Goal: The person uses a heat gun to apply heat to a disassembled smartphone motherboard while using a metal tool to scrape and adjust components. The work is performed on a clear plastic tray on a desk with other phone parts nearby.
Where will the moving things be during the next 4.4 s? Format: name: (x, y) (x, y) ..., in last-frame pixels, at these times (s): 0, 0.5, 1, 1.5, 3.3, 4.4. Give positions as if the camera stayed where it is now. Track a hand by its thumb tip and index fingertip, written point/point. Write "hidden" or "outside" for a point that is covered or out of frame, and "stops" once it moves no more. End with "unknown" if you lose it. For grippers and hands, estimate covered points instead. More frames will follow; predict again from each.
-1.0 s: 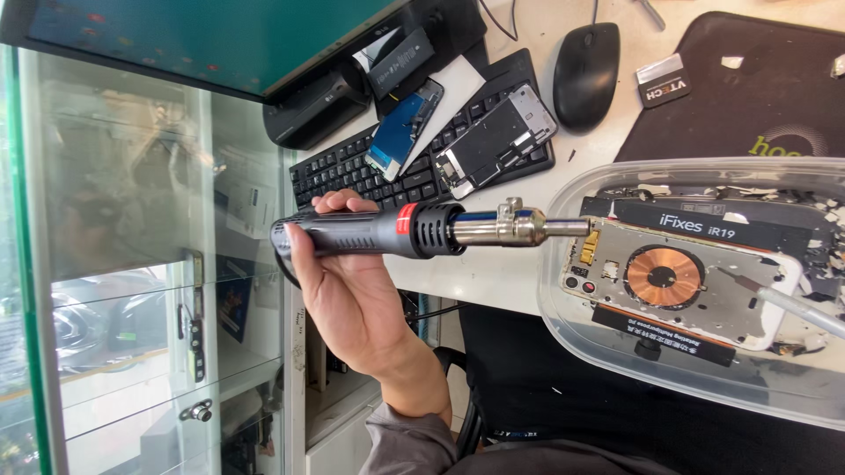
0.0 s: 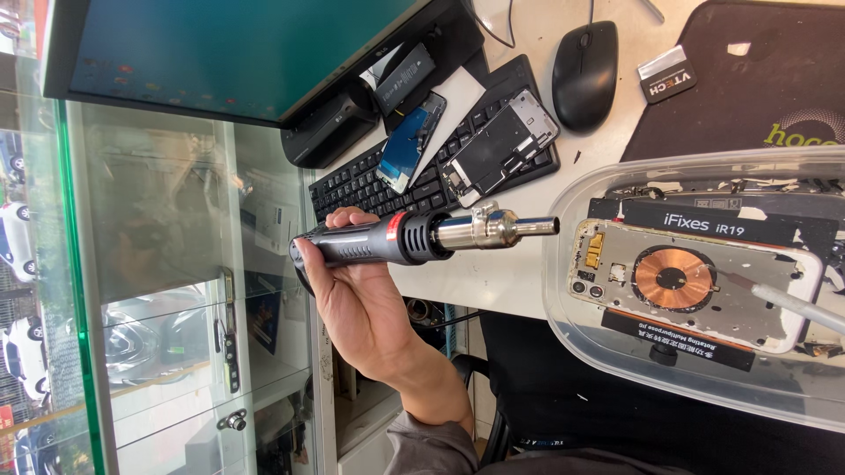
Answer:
black heat gun with metal nozzle: (403, 239) (404, 251) (408, 254) (418, 251) (416, 252) (427, 246)
silver metal scraping knife: hidden hidden hidden (827, 321) (812, 334) (663, 355)
left hand: (297, 249)/(324, 232) (309, 249)/(326, 233) (307, 251)/(324, 231) (301, 261)/(312, 238) (322, 244)/(324, 221) (309, 256)/(312, 230)

